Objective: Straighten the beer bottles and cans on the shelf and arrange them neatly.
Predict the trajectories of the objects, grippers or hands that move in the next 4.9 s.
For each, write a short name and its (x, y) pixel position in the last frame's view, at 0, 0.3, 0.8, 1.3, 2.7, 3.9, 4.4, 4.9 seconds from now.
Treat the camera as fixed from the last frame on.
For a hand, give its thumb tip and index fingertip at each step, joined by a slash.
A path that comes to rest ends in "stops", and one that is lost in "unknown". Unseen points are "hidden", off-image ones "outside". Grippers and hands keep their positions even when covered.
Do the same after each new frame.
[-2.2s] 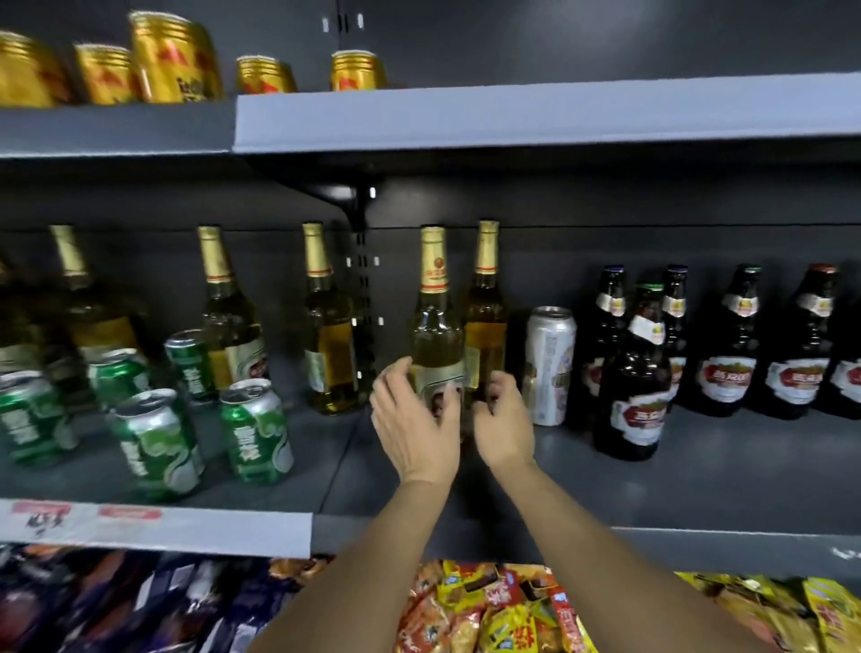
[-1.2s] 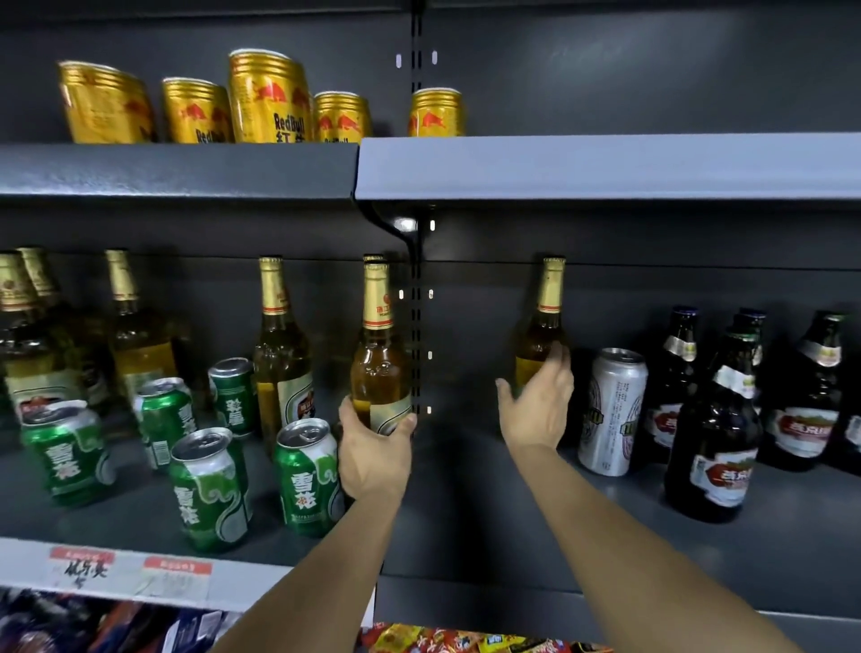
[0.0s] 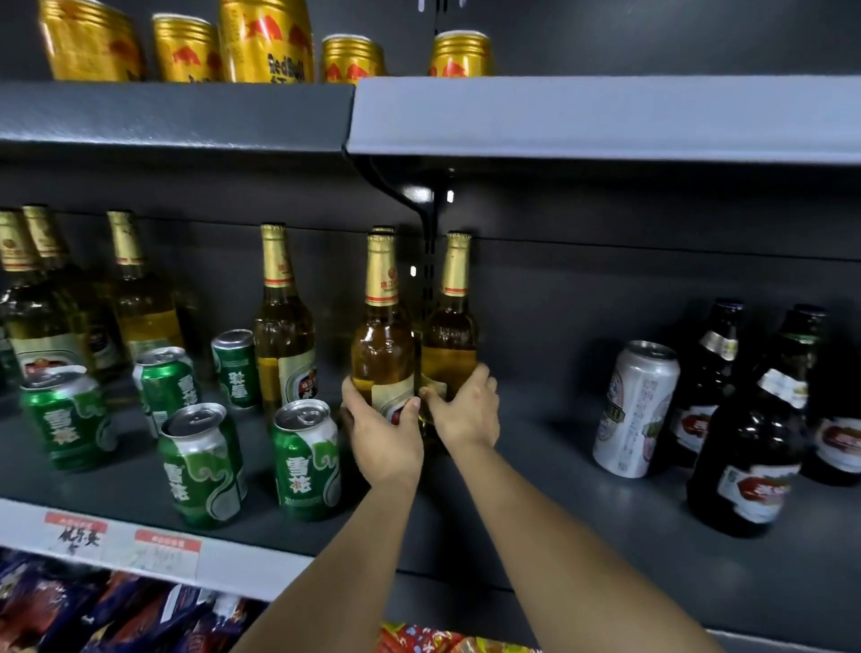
tall golden beer bottle: (383, 353) (381, 356) (386, 370) stops
tall silver beer can: (635, 408) (635, 408) (641, 396) (595, 394) (500, 411) stops
dark beer bottle with green cap: (756, 438) (756, 438) (756, 438) (756, 438) (755, 431) (618, 372) (621, 382) (621, 382)
left hand: (413, 398)/(347, 373) (413, 401)/(346, 375) (456, 424)/(424, 379) (480, 437)/(472, 400) (733, 438)/(666, 412) (642, 407)/(597, 373) (628, 437)/(584, 413) (433, 609)/(380, 561)
right hand: (425, 385)/(475, 363) (521, 393)/(557, 375) (608, 403)/(686, 387) (569, 400)/(626, 397) (704, 489)/(762, 461) (614, 420)/(629, 405) (631, 466)/(660, 436) (491, 600)/(503, 529)

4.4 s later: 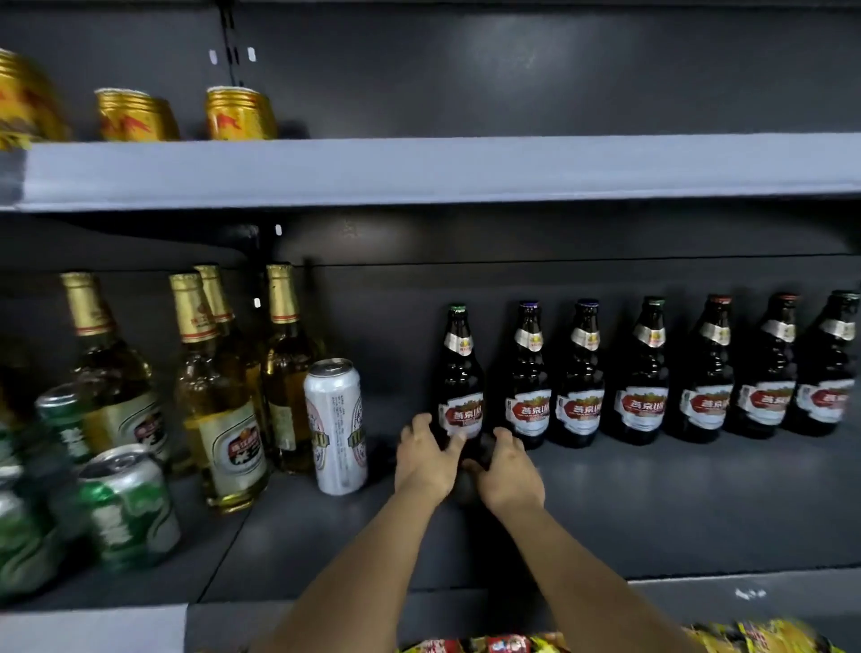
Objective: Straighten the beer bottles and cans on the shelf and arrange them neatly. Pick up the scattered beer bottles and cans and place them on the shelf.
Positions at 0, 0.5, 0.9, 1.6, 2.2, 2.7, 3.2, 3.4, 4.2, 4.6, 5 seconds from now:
left hand: (461, 431)/(430, 416) (220, 629)/(178, 595) outside unknown
right hand: (467, 457)/(495, 426) (288, 608)/(315, 538) outside unknown

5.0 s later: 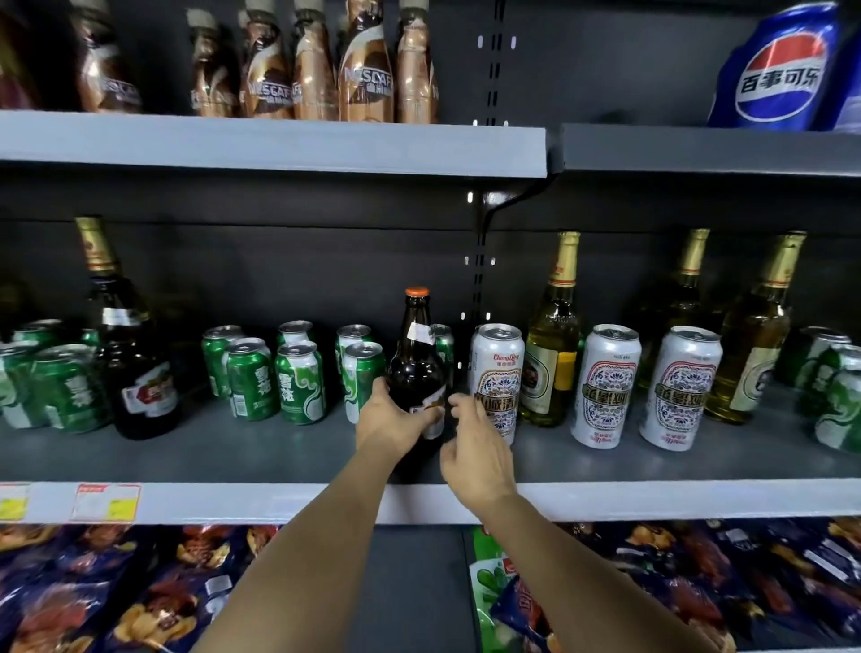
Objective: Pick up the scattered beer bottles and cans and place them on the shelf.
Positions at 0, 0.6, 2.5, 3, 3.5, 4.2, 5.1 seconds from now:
dark beer bottle with orange cap: (416, 377) (407, 387) outside outside outside outside outside
left hand: (440, 407)/(399, 388) (427, 433)/(399, 401) unknown
right hand: (452, 438)/(449, 395) (395, 438)/(436, 380) outside outside outside outside outside

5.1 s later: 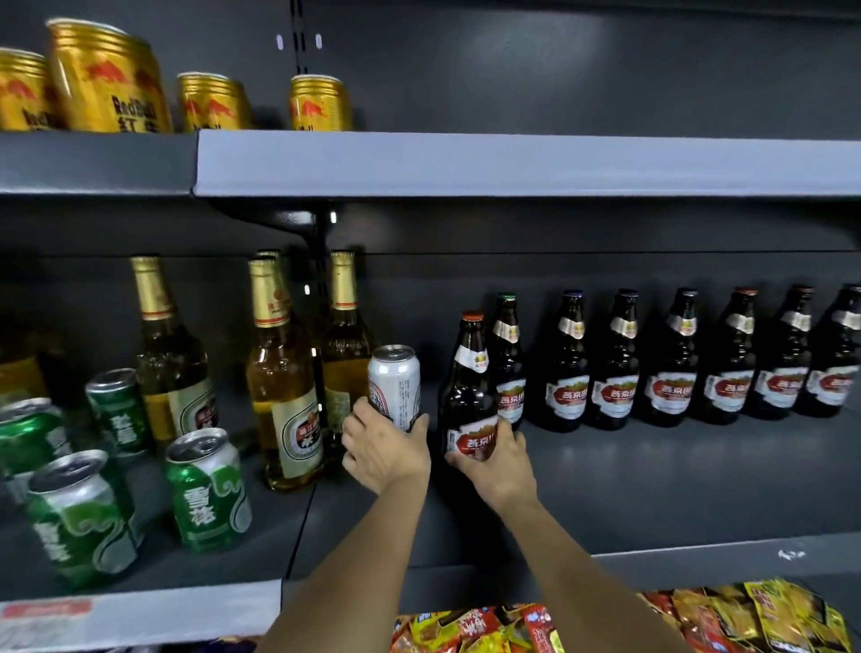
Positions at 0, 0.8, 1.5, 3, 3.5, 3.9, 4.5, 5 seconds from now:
tall silver beer can: (394, 401) (362, 412) (349, 419) hidden hidden hidden hidden hidden
dark beer bottle with orange cap: (470, 401) (431, 376) (419, 359) stops
left hand: (425, 414)/(362, 404) (393, 431)/(336, 417) (380, 436)/(324, 426) unknown
right hand: (446, 453)/(484, 420) (412, 416)/(452, 403) (408, 473)/(409, 429) unknown

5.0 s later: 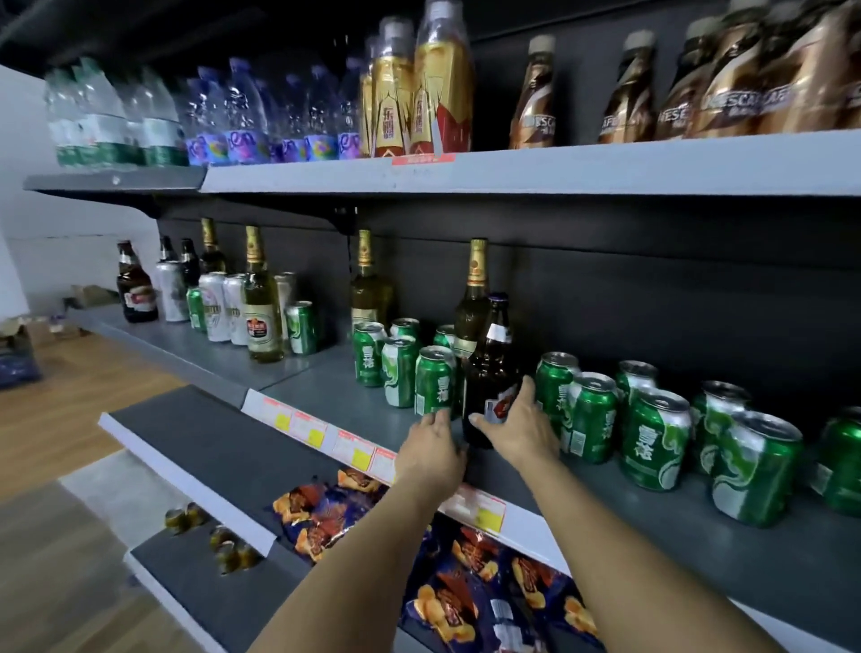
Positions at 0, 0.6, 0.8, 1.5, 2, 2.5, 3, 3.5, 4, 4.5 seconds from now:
dark beer bottle with blue cap: (492, 374) (505, 373) (534, 376) hidden hidden hidden hidden hidden hidden hidden
left hand: (464, 439)/(446, 407) (502, 438)/(482, 393) (527, 437)/(509, 406) unknown
right hand: (469, 412)/(526, 373) (468, 395)/(520, 385) (491, 403)/(551, 387) unknown

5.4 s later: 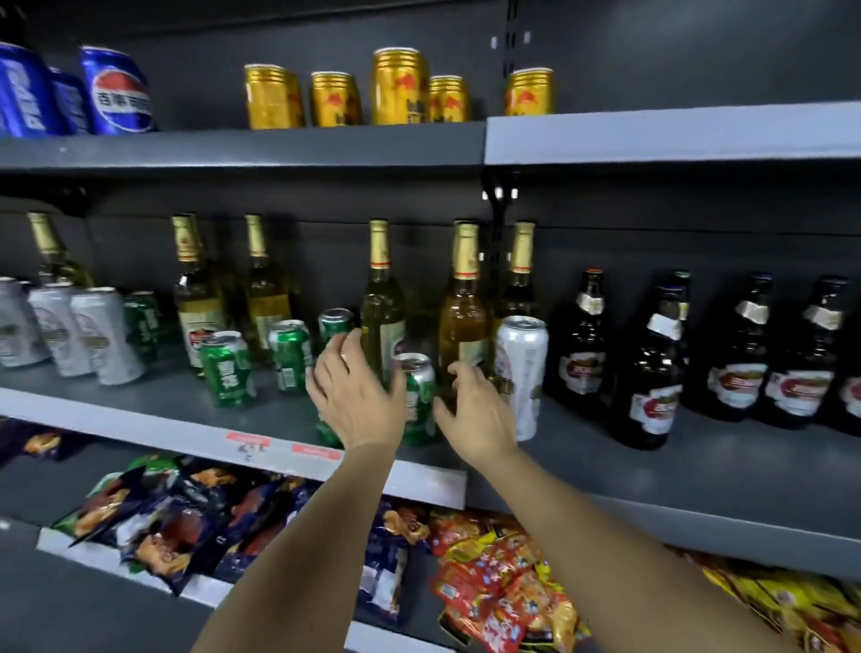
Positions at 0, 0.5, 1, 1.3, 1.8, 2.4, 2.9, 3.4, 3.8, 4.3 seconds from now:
green beer can: (327, 428) (332, 386) (130, 370) (29, 362) (24, 338) outside outside outside outside outside
green beer can: (416, 397) (401, 383) (217, 368) (113, 362) (72, 348) outside outside outside outside outside
left hand: (391, 364)/(355, 339) (360, 396)/(316, 384) (172, 373)/(126, 370) (66, 366)/(23, 360) (53, 342)/(18, 337) outside outside outside outside outside
right hand: (434, 394)/(447, 367) (377, 392)/(422, 372) (186, 376)/(250, 343) (84, 369)/(161, 334) (48, 363)/(105, 331) outside outside outside outside outside

